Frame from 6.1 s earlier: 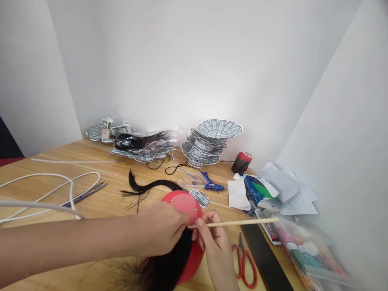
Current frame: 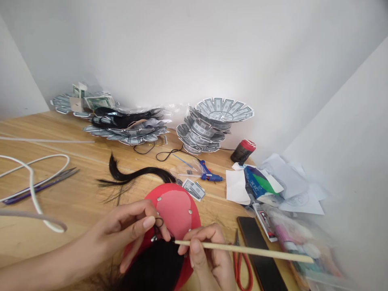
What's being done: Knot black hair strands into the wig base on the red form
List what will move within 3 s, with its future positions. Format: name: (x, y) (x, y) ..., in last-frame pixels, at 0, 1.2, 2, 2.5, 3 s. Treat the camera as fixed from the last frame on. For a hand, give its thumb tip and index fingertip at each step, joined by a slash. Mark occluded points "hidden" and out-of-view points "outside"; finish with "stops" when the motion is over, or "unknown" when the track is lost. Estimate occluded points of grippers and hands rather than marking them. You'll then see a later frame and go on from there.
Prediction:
thin looped black hair strand: (158, 222) (162, 234) stops
left hand: (161, 221)/(160, 238) (159, 229)/(165, 247) stops

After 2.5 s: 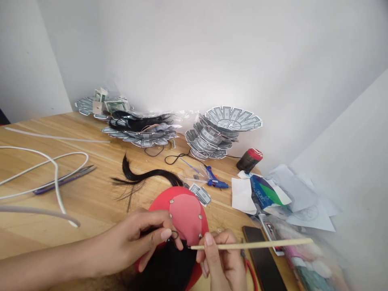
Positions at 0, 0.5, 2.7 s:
thin looped black hair strand: (174, 235) (174, 234) (171, 228)
left hand: (176, 228)/(178, 248) (176, 228)/(177, 247) (171, 222)/(172, 241)

